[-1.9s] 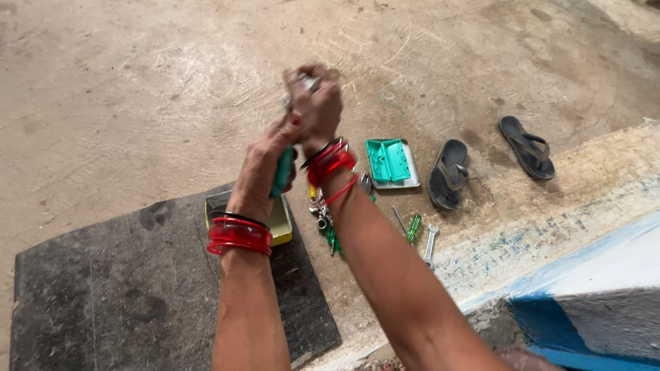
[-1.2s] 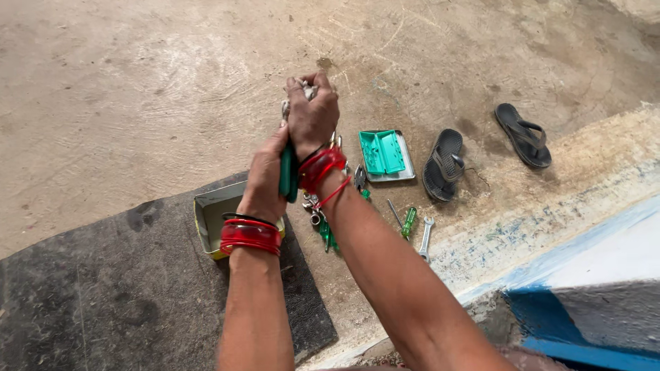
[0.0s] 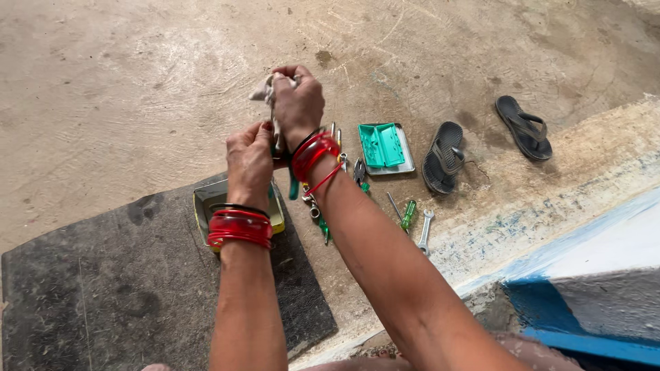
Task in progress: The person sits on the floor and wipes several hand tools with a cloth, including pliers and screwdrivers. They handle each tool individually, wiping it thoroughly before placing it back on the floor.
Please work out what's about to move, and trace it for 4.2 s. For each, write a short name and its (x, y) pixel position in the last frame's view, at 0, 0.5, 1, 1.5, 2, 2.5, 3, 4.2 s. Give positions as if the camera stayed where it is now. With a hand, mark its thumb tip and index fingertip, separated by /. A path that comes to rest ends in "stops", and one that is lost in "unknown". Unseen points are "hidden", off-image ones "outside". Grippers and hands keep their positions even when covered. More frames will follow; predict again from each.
off-white wiping cloth: (268, 93) (250, 114) (229, 123) (223, 128) (235, 133) (266, 91) (253, 101) (267, 96)
teal-handled long-nose pliers: (283, 157) (254, 162) (231, 160) (212, 156) (210, 152) (268, 155) stops
left hand: (262, 128)/(278, 130) (234, 129)/(247, 132) (211, 113)/(238, 107) (176, 107)/(211, 125) (197, 111)/(218, 104) (258, 122)/(272, 106) (247, 113)/(268, 112) (264, 126)/(269, 107)
right hand: (277, 78)/(273, 73) (264, 93)/(255, 90) (252, 117)/(238, 110) (212, 122)/(219, 126) (222, 124)/(219, 136) (268, 84)/(257, 79) (256, 96)/(252, 93) (264, 95)/(265, 78)

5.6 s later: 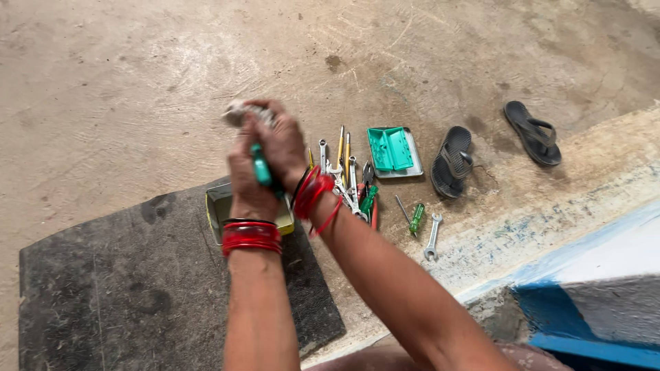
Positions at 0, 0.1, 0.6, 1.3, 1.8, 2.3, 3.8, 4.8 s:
off-white wiping cloth: (251, 113) (242, 131) (260, 109) (285, 128) (380, 168) (373, 172) (270, 81) outside
teal-handled long-nose pliers: (260, 161) (238, 161) (263, 153) (283, 167) (375, 193) (401, 234) stops
left hand: (247, 120)/(272, 116) (212, 116)/(240, 116) (252, 112)/(278, 116) (255, 109)/(284, 118) (309, 143)/(322, 159) (308, 148)/(317, 153) (245, 80)/(266, 81) outside
right hand: (248, 113)/(246, 103) (229, 137)/(231, 128) (255, 109)/(251, 106) (276, 134)/(289, 129) (372, 173)/(382, 162) (364, 180)/(377, 170) (268, 72)/(278, 66) outside

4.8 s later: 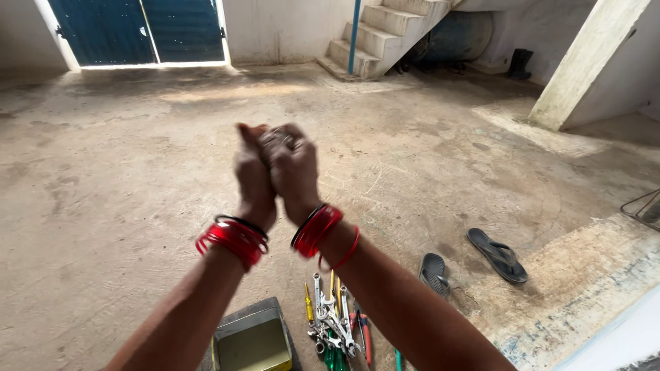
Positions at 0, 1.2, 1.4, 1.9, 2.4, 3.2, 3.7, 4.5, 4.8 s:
off-white wiping cloth: (276, 141) (310, 129) (287, 148) (283, 151) (277, 150) (323, 132) (306, 141) (282, 147) (313, 138)
translucent green-handled screwdriver: hidden (297, 161) (267, 126) (263, 124) (261, 126) (303, 174) (291, 169) (303, 168) (308, 168)
left hand: (242, 133)/(272, 135) (270, 123)/(293, 124) (230, 107)/(274, 113) (213, 110)/(266, 115) (231, 121)/(261, 118) (291, 153)/(301, 132) (258, 132)/(275, 131) (229, 110)/(270, 131) (287, 130)/(291, 129)
right hand: (268, 142)/(270, 135) (299, 123)/(297, 119) (271, 139)/(266, 141) (273, 146)/(271, 153) (266, 143)/(257, 135) (311, 117)/(309, 118) (296, 132)/(293, 130) (268, 146)/(265, 146) (310, 129)/(304, 129)

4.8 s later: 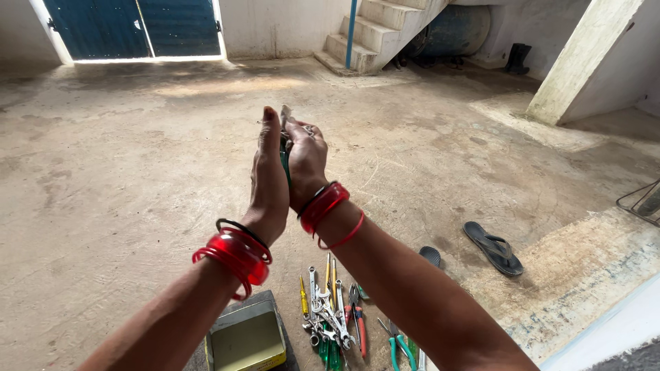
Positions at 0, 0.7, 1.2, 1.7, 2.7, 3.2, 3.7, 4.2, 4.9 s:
off-white wiping cloth: (294, 130) (256, 159) (230, 160) (227, 155) (232, 157) (234, 157) hidden hidden (248, 166)
translucent green-handled screwdriver: (286, 160) (239, 138) (228, 136) (234, 132) (235, 174) (235, 176) (230, 178) (226, 199) (238, 143)
left hand: (261, 120)/(271, 120) (191, 119)/(248, 123) (158, 110)/(215, 121) (149, 97)/(209, 116) (173, 108)/(184, 110) (179, 109)/(188, 121) (168, 107)/(176, 115) (162, 107)/(191, 124) (212, 105)/(223, 108)
right hand: (290, 120)/(285, 120) (233, 159)/(235, 153) (217, 154)/(208, 154) (222, 157)/(208, 155) (245, 166)/(234, 148) (244, 166)/(236, 156) (237, 172)/(227, 165) (230, 184)/(214, 171) (239, 156)/(244, 141)

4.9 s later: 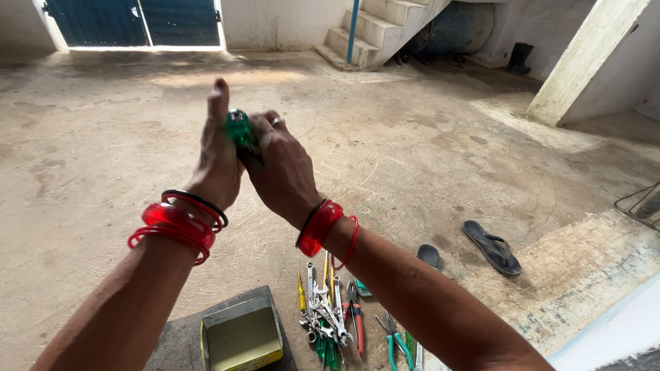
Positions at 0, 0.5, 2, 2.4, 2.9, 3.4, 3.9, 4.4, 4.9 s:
off-white wiping cloth: (251, 155) (281, 132) (272, 124) (273, 120) (275, 121) (276, 132) (282, 124) (274, 130) (263, 128)
translucent green-handled screwdriver: (240, 131) (263, 123) (255, 117) (255, 113) (257, 113) (268, 133) (266, 125) (261, 122) (250, 121)
left hand: (215, 90)/(226, 95) (254, 105)/(270, 116) (245, 106)/(252, 99) (242, 99)/(244, 85) (248, 103)/(243, 86) (265, 124)/(241, 91) (260, 116)/(245, 92) (255, 112)/(246, 95) (247, 104)/(246, 97)
right hand: (242, 144)/(247, 129) (270, 135)/(269, 113) (249, 127)/(252, 98) (246, 125)/(250, 95) (248, 125)/(251, 95) (254, 132)/(253, 105) (259, 135)/(262, 107) (253, 136)/(256, 104) (244, 136)/(248, 101)

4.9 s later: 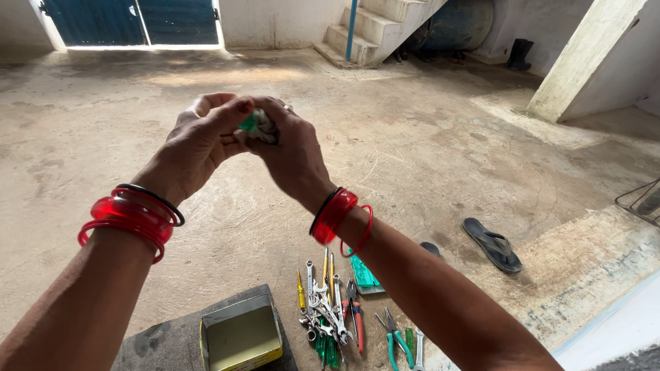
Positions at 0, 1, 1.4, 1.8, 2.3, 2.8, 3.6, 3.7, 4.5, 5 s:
off-white wiping cloth: (260, 129) (279, 127) (268, 122) (280, 122) (254, 228) (239, 252) (275, 229) (271, 228) (240, 253) (260, 254)
translucent green-handled screwdriver: (247, 123) (257, 110) (261, 128) (263, 141) (242, 220) (253, 237) (269, 262) (268, 259) (233, 242) (254, 244)
left hand: (244, 105)/(243, 98) (230, 97)/(254, 106) (238, 113)/(263, 113) (259, 134)/(267, 132) (226, 219)/(241, 214) (224, 242)/(238, 241) (242, 242)/(266, 237) (245, 241)/(262, 236) (196, 240)/(233, 235) (228, 238)/(258, 238)
right hand: (241, 137)/(245, 103) (263, 128)/(268, 108) (258, 133)/(248, 111) (277, 125)/(270, 118) (241, 230)/(245, 223) (230, 253)/(229, 245) (262, 224)/(266, 216) (262, 229)/(265, 218) (230, 261)/(234, 249) (250, 256)/(259, 247)

